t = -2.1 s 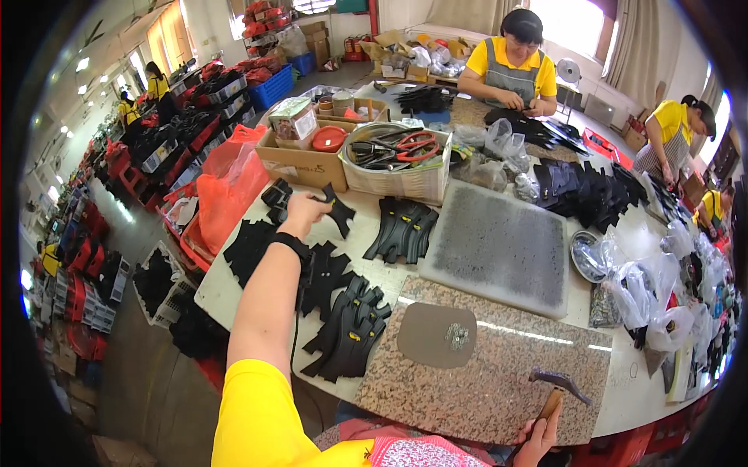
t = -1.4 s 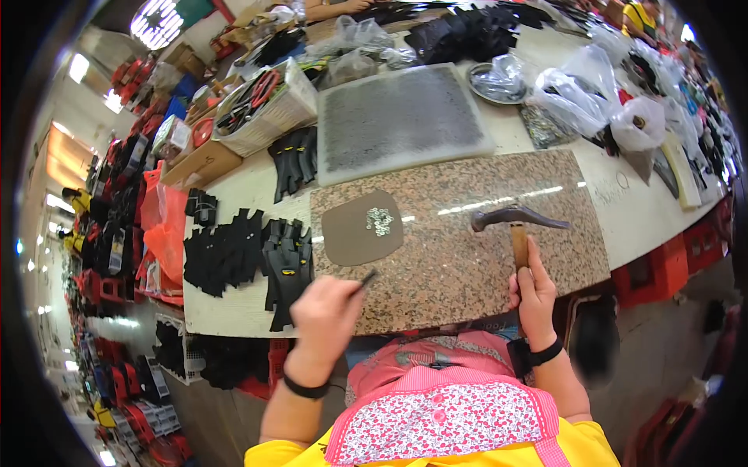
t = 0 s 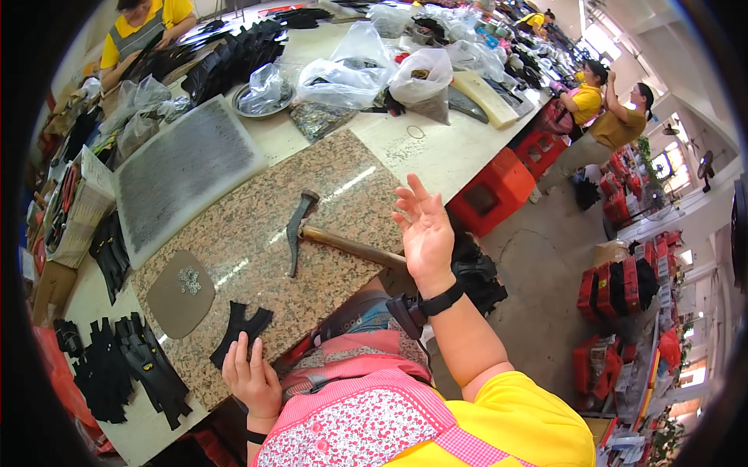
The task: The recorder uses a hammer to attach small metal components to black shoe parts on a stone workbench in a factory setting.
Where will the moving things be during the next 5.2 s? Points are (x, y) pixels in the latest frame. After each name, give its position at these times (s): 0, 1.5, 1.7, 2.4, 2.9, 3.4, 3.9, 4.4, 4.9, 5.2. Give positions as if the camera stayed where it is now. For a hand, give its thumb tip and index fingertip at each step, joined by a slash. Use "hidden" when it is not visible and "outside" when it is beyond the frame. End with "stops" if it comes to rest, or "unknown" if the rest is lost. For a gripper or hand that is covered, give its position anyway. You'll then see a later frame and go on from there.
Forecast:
left hand: (260, 361)/(256, 341) (249, 338)/(250, 323) (250, 354)/(249, 342) (246, 382)/(244, 377) (237, 341)/(234, 340) (239, 367)/(236, 364) (241, 313)/(239, 311) (239, 301)/(238, 299) (250, 376)/(249, 373) (272, 395)/(270, 387)
right hand: (439, 194)/(411, 178) (384, 294)/(382, 284) (373, 339)/(353, 326) (370, 345)/(351, 333) (371, 345)/(352, 333) (371, 346)/(352, 332) (370, 347)/(348, 332) (369, 350)/(348, 336) (399, 308)/(402, 301) (456, 241)/(445, 233)

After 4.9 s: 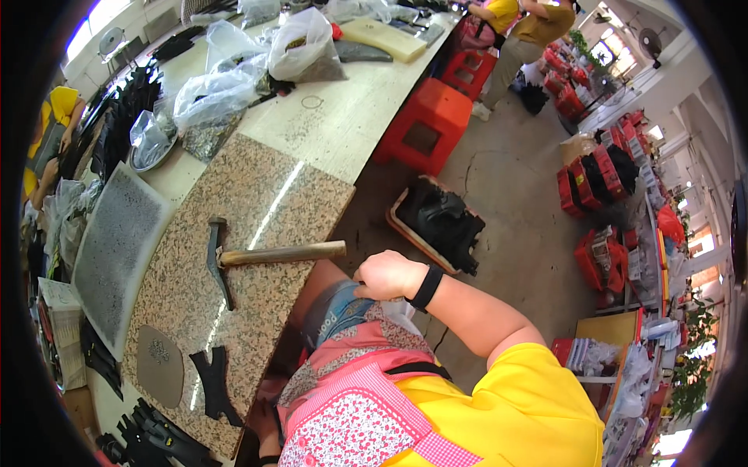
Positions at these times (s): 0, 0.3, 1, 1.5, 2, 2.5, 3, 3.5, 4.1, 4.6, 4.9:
left hand: (269, 406)/(268, 403) (291, 418)/(287, 411) (395, 316)/(374, 315) (373, 326)/(365, 320) (364, 339)/(350, 335) (376, 345)/(355, 335) (356, 339)/(345, 335) (349, 344)/(341, 342) (352, 350)/(343, 347) (349, 347)/(336, 351) (359, 348)/(342, 349)
right hand: (360, 294)/(362, 284) (384, 205)/(372, 200) (330, 196)/(322, 183) (319, 206)/(306, 200) (329, 219)/(309, 221) (332, 233)/(314, 234) (329, 222)/(310, 224) (333, 220)/(315, 223) (339, 221)/(315, 226) (328, 218)/(305, 224) (313, 240)/(292, 247)

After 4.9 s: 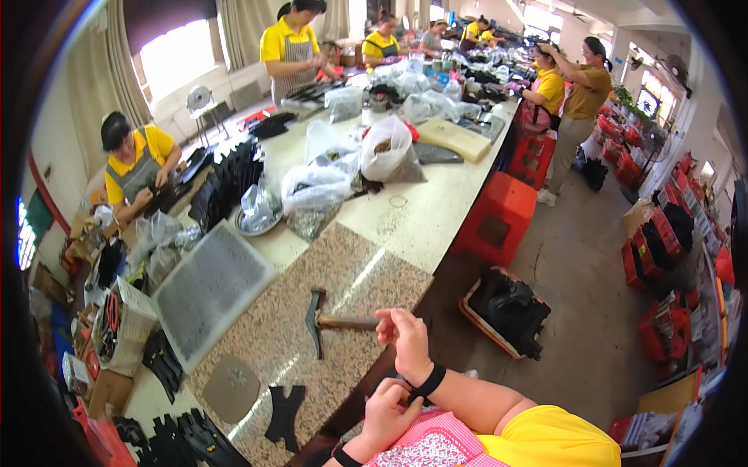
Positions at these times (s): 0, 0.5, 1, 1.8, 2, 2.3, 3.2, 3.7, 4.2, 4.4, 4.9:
left hand: (421, 401)/(406, 399) (424, 401)/(411, 392) (421, 399)/(410, 393) (422, 421)/(421, 415) (425, 418)/(421, 415) (428, 412)/(426, 407) (448, 397)/(442, 390) (444, 403)/(442, 395) (444, 402)/(435, 393) (436, 407)/(431, 399) (434, 409)/(436, 401)
right hand: (397, 310)/(379, 314) (408, 318)/(392, 321) (403, 317)/(388, 319) (378, 368)/(379, 367) (379, 375)/(382, 375) (378, 376)/(384, 376) (421, 321)/(412, 321) (432, 324)/(422, 322) (433, 323)/(424, 321) (423, 332)/(413, 331) (399, 352)/(396, 351)

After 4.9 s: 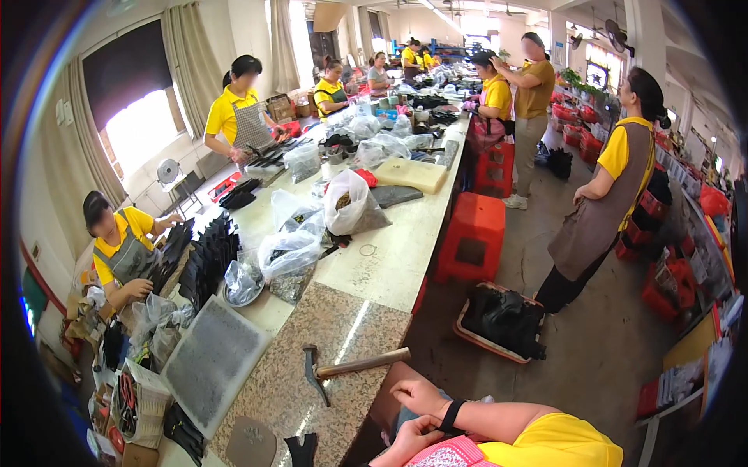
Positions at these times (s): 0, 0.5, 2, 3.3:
left hand: (443, 434)/(443, 427) (442, 428)/(441, 420) (452, 412)/(442, 408) (451, 392)/(448, 391)
right hand: (397, 391)/(395, 391) (400, 387)/(400, 384) (422, 349)/(414, 355) (430, 366)/(424, 360)

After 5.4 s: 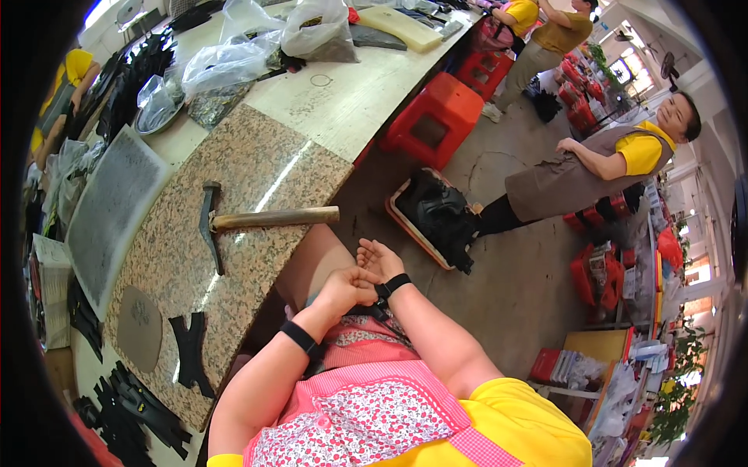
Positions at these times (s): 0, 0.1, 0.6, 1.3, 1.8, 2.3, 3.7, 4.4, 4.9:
left hand: (377, 294)/(379, 279) (384, 289)/(381, 280) (379, 297)/(374, 289) (379, 313)/(368, 295) (351, 320)/(342, 292) (340, 321)/(333, 316) (314, 319)/(315, 309) (261, 362)/(255, 364) (307, 254)/(304, 243)
right hand: (374, 237)/(360, 239) (371, 237)/(357, 240) (374, 238)/(358, 240) (386, 234)/(361, 238) (390, 229)/(357, 232) (385, 169)/(329, 184) (311, 272)/(305, 271) (327, 278)/(317, 267) (305, 285)/(296, 272)

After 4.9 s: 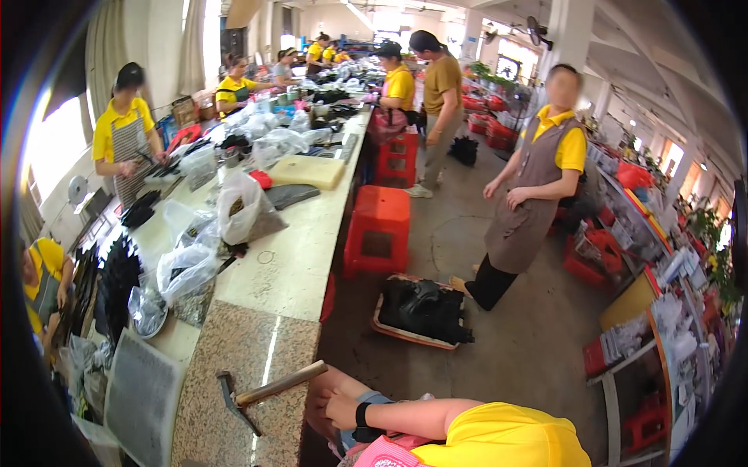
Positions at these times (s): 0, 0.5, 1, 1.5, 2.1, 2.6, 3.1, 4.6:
left hand: (322, 398)/(316, 390) (324, 460)/(318, 453) (374, 450)/(362, 439) (380, 428)/(361, 418) (373, 427)/(361, 416) (372, 422)/(366, 416) (370, 420)/(364, 417) outside
right hand: (333, 421)/(321, 415) (336, 416)/(336, 414) (334, 416)/(327, 415) (332, 405)/(320, 402) (335, 377)/(327, 373) (334, 387)/(326, 383) (334, 391)/(325, 388) (302, 391)/(281, 371)

